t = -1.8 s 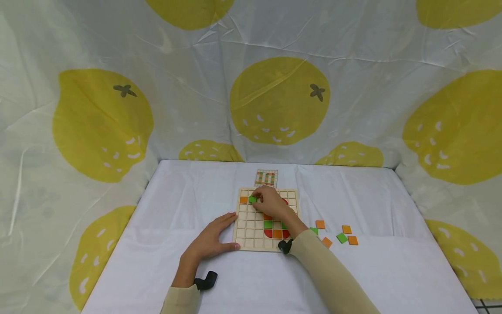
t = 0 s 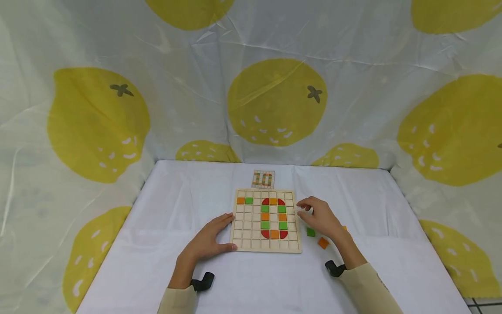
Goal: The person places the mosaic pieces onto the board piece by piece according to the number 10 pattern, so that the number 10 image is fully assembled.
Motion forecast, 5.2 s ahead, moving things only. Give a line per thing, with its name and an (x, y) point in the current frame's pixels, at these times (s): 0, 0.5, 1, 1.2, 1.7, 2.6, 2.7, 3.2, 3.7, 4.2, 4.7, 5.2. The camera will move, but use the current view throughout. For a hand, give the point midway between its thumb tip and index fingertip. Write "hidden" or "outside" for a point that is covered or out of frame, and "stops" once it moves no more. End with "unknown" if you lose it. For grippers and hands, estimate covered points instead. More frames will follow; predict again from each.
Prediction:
orange square tile: (317, 225) (317, 225) (317, 225) (315, 222) (305, 213) (265, 205) (260, 205) (249, 207) stops
right hand: (293, 210) (309, 224) (311, 226) (310, 224) (299, 215) (257, 207) (253, 207) (242, 209) (242, 209) (244, 208) (262, 208) (287, 217)

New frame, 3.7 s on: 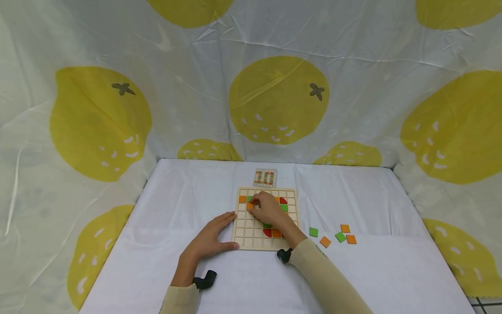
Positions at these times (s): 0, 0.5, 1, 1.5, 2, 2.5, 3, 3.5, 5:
green square tile: (314, 232) (314, 232) (314, 232) (314, 232) (314, 232) (315, 234) (303, 221) (270, 211) (250, 215)
right hand: (244, 207) (246, 207) (264, 206) (290, 216) (303, 229) (309, 237) (295, 223) (264, 215) (245, 215)

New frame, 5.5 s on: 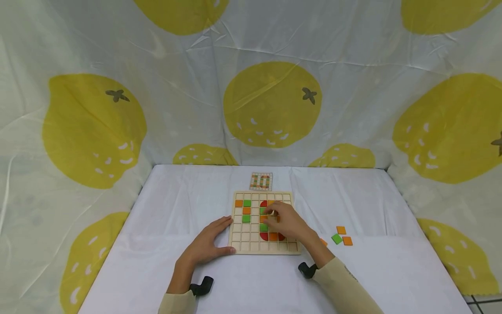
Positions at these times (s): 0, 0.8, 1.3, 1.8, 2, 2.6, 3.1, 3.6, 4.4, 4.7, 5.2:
orange square tile: (341, 230) (341, 230) (341, 230) (340, 230) (340, 229) (328, 220) (295, 212) (258, 219) (246, 227) stops
right hand: (259, 219) (319, 224) (335, 231) (336, 232) (336, 232) (323, 222) (288, 215) (251, 222) (239, 229) (240, 229) (257, 225)

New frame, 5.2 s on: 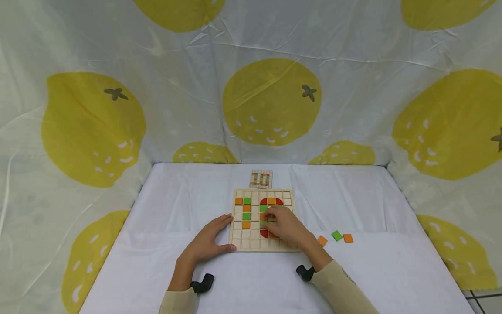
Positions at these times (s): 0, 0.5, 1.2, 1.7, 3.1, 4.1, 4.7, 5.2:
green square tile: (336, 235) hidden hidden (337, 236) (299, 220) (249, 228) (246, 233) (246, 234)
right hand: (257, 223) (286, 221) (325, 230) (333, 239) (294, 224) (243, 230) stops

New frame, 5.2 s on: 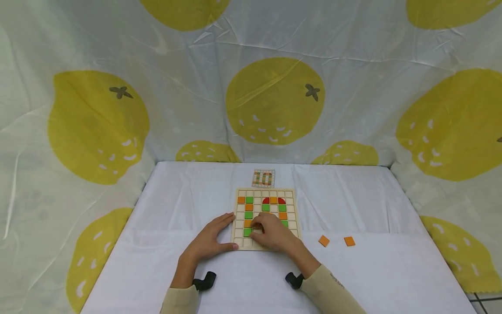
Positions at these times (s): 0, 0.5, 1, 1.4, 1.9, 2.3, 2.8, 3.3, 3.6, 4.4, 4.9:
orange square tile: (324, 241) (324, 241) (324, 241) (324, 241) (325, 241) (320, 237) (304, 227) (272, 223) (253, 225) (238, 231) (238, 232)
right hand: (245, 232) (274, 225) (300, 235) (314, 241) (320, 245) (316, 241) (298, 230) (265, 225) (246, 228) (233, 234) (236, 232)

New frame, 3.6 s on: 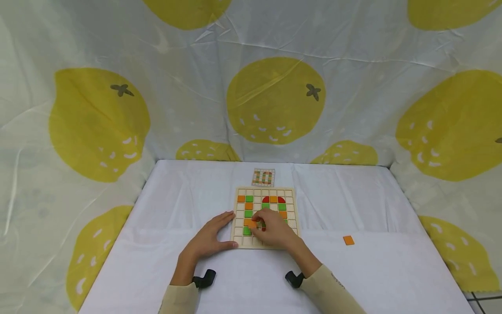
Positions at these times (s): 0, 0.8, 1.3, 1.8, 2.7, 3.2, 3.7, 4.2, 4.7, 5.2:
orange square tile: (253, 224) (238, 230) stops
orange square tile: (348, 240) (348, 240) (348, 240) (348, 240) (348, 240) (349, 241) (343, 235) (318, 223) (282, 220) hidden
right hand: (246, 227) (233, 233) (236, 231) (264, 225) (333, 239) (344, 244) (340, 238) (313, 226) (277, 223) unknown

